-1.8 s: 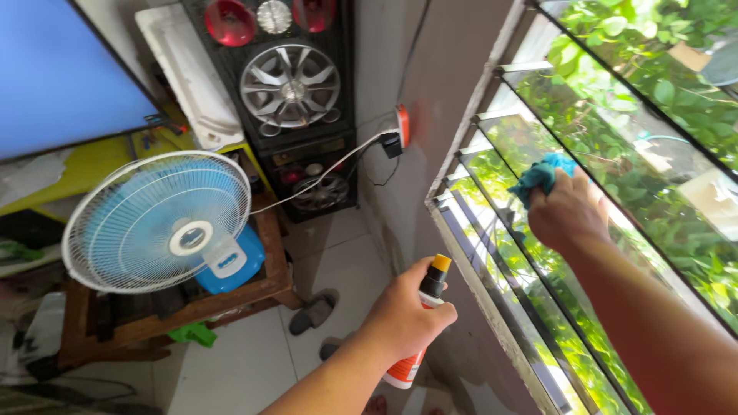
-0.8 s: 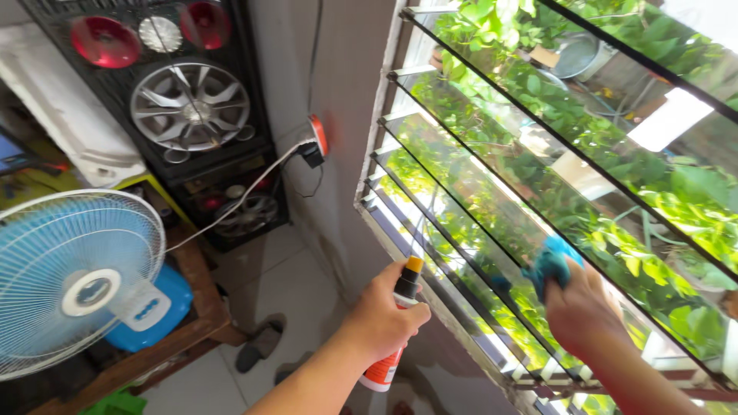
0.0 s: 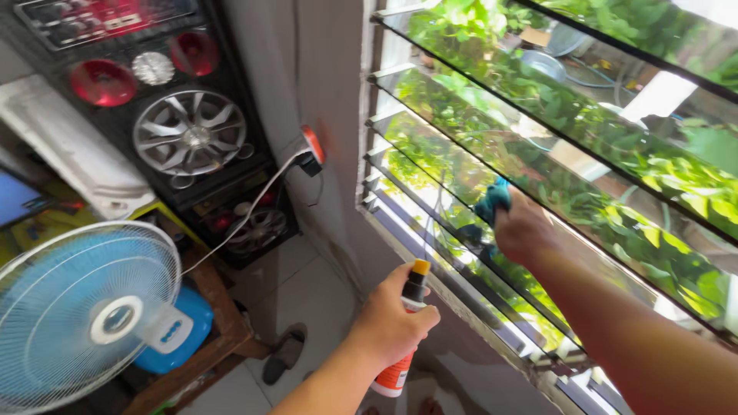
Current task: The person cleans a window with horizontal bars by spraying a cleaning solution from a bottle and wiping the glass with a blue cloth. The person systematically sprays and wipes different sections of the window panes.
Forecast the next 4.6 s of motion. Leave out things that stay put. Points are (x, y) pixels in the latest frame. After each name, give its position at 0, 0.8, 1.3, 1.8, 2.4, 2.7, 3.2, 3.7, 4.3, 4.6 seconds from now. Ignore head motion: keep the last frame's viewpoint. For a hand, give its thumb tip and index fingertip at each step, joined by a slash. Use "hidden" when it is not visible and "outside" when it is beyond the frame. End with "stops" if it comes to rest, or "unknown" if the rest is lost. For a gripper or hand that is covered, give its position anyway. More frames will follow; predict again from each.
orange spray bottle with yellow nozzle: (404, 330) (421, 334) (411, 331) (389, 335) (423, 316) (421, 261) (458, 227) (433, 237) (497, 247) (531, 252)
blue cloth: (495, 202) (601, 288) (582, 282) (581, 278) (562, 280) (558, 286) (585, 284) (581, 287) (559, 302) outside
left hand: (433, 311)/(429, 275) (453, 316)/(451, 283) (443, 316)/(440, 281) (421, 316)/(413, 273) (452, 311)/(451, 276) (450, 254)/(449, 224) (485, 223)/(484, 187) (452, 232)/(457, 201) (526, 265)/(542, 233) (546, 279)/(572, 245)
right hand: (496, 206)/(497, 202) (608, 305)/(614, 278) (593, 303)/(591, 270) (588, 305)/(586, 269) (566, 302)/(565, 273) (562, 305)/(562, 275) (584, 305)/(590, 273) (579, 305)/(587, 272) (574, 335)/(562, 304) outside

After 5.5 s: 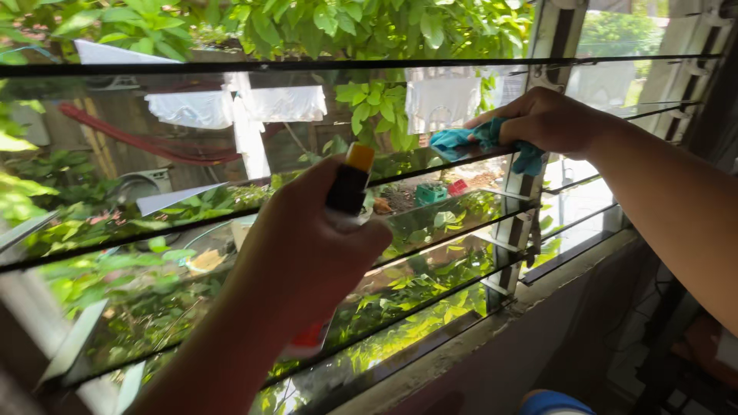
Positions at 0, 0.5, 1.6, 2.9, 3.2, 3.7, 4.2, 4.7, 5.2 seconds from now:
orange spray bottle with yellow nozzle: (329, 254) (258, 253) (161, 368) (478, 265) (468, 255) (467, 262) (431, 279) (386, 297) (325, 321)
blue cloth: (490, 142) (526, 135) (436, 156) (598, 254) (597, 261) (584, 263) (582, 268) (573, 271) (550, 273)
left hand: (378, 229)/(357, 198) (313, 217)/(284, 151) (229, 298)/(180, 230) (534, 234)/(482, 161) (521, 225)/(472, 157) (523, 223)/(459, 160) (495, 235)/(433, 172) (444, 245)/(388, 195) (388, 268)/(339, 194)
right hand: (499, 137)/(470, 128) (551, 122)/(531, 109) (409, 144)/(419, 161) (618, 246)/(595, 223) (616, 251)/(592, 228) (597, 257)/(575, 233) (600, 261)/(579, 240) (591, 265)/(570, 242) (570, 266)/(548, 244)

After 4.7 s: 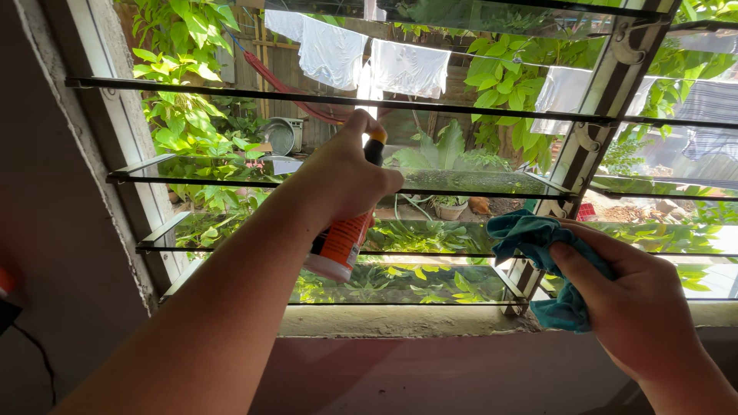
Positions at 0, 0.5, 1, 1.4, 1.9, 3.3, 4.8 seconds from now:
orange spray bottle with yellow nozzle: (349, 210) (297, 203) (229, 216) (171, 218) (116, 232) (209, 262) (158, 242)
blue cloth: (545, 261) (522, 256) (495, 254) (474, 258) (453, 259) (542, 187) (488, 184)
left hand: (399, 181)/(376, 140) (344, 179)/(335, 126) (273, 188)/(258, 139) (217, 191)/(202, 133) (179, 193)/(155, 146) (247, 239)/(230, 183) (193, 207)/(172, 168)
right hand: (560, 255)/(556, 235) (538, 251)/(533, 232) (507, 248)/(505, 228) (484, 249)/(485, 229) (463, 251)/(466, 230) (533, 175)/(530, 161) (477, 171)/(482, 192)

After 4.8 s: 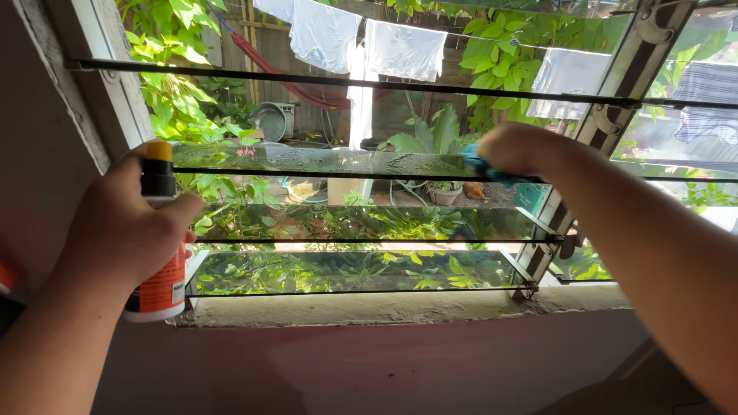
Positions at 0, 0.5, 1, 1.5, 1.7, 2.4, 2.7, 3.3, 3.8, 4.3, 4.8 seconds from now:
orange spray bottle with yellow nozzle: (157, 236) (165, 239) (153, 246) (145, 252) (144, 252) (148, 257) (144, 257) (142, 256) (152, 254) stops
blue cloth: (489, 167) (502, 165) (494, 160) (467, 167) (431, 161) (379, 176) (438, 164) (431, 164) (407, 172) (372, 177) (345, 177)
left hand: (191, 199)/(166, 159) (203, 201)/(165, 154) (188, 208)/(150, 166) (182, 211)/(133, 158) (179, 212)/(130, 157) (183, 218)/(134, 163) (177, 223)/(127, 166) (179, 216)/(125, 158) (183, 222)/(131, 160) stops
right hand: (477, 154)/(483, 175) (484, 155)/(495, 169) (470, 154)/(478, 169) (461, 151)/(463, 169) (411, 147)/(427, 166) (371, 159)/(387, 172) (423, 149)/(433, 172) (411, 154)/(415, 166) (410, 160)/(405, 165) (369, 165)/(363, 168) (340, 168)/(335, 165)

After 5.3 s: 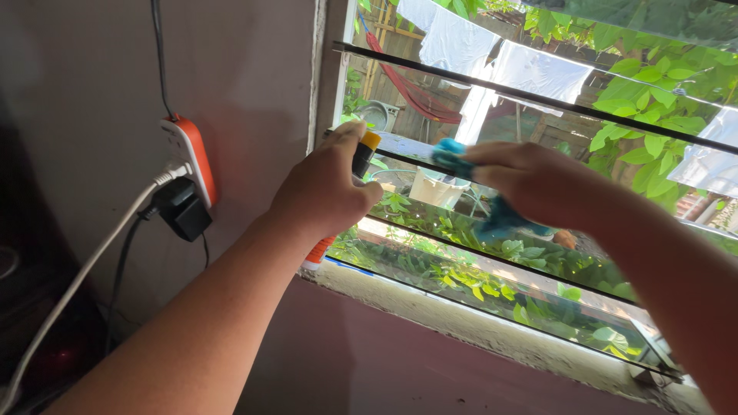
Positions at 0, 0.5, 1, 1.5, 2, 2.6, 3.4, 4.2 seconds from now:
blue cloth: (479, 186) (467, 184) (454, 174) (444, 166) (433, 163) (405, 156) (434, 155) (388, 155)
left hand: (378, 187)/(354, 120) (374, 194)/(358, 128) (375, 192)/(355, 125) (372, 188)/(354, 123) (373, 189)/(352, 122) (374, 191)/(351, 124) (359, 193)/(337, 126) (361, 196)/(335, 125)
right hand: (482, 176)/(469, 167) (466, 167)/(455, 165) (456, 164)/(446, 160) (434, 150)/(427, 147) (425, 145)/(420, 149) (403, 144)/(395, 142) (423, 143)/(415, 141) (376, 144)/(361, 133)

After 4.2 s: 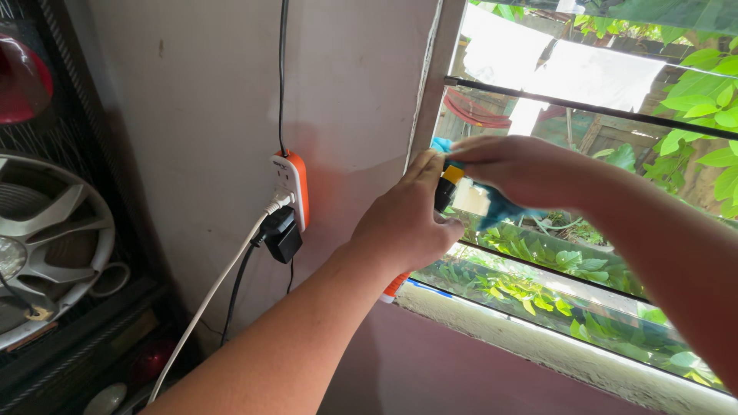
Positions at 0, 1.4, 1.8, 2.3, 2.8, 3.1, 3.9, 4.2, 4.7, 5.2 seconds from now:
orange spray bottle with yellow nozzle: (420, 235) (403, 237) (408, 239) (407, 239) (408, 239) (409, 238) (416, 238) (418, 240) (418, 219) (417, 224)
blue cloth: (479, 182) (457, 184) (459, 172) (570, 209) (538, 188) (563, 179) (452, 152) (496, 169) (471, 169) (483, 170)
left hand: (457, 225)/(430, 152) (440, 220)/(413, 145) (440, 225)/(414, 153) (442, 227)/(422, 149) (447, 226)/(424, 150) (448, 227)/(427, 151) (452, 225)/(430, 154) (457, 226)/(430, 149) (460, 198)/(427, 136) (458, 210)/(425, 144)
right hand: (468, 171)/(449, 159) (434, 164)/(419, 163) (446, 158)/(431, 158) (567, 227)/(564, 174) (548, 170)/(545, 159) (569, 188)/(587, 163) (447, 156)/(449, 166) (498, 168)/(490, 164) (468, 164)/(458, 160) (480, 165)/(469, 158)

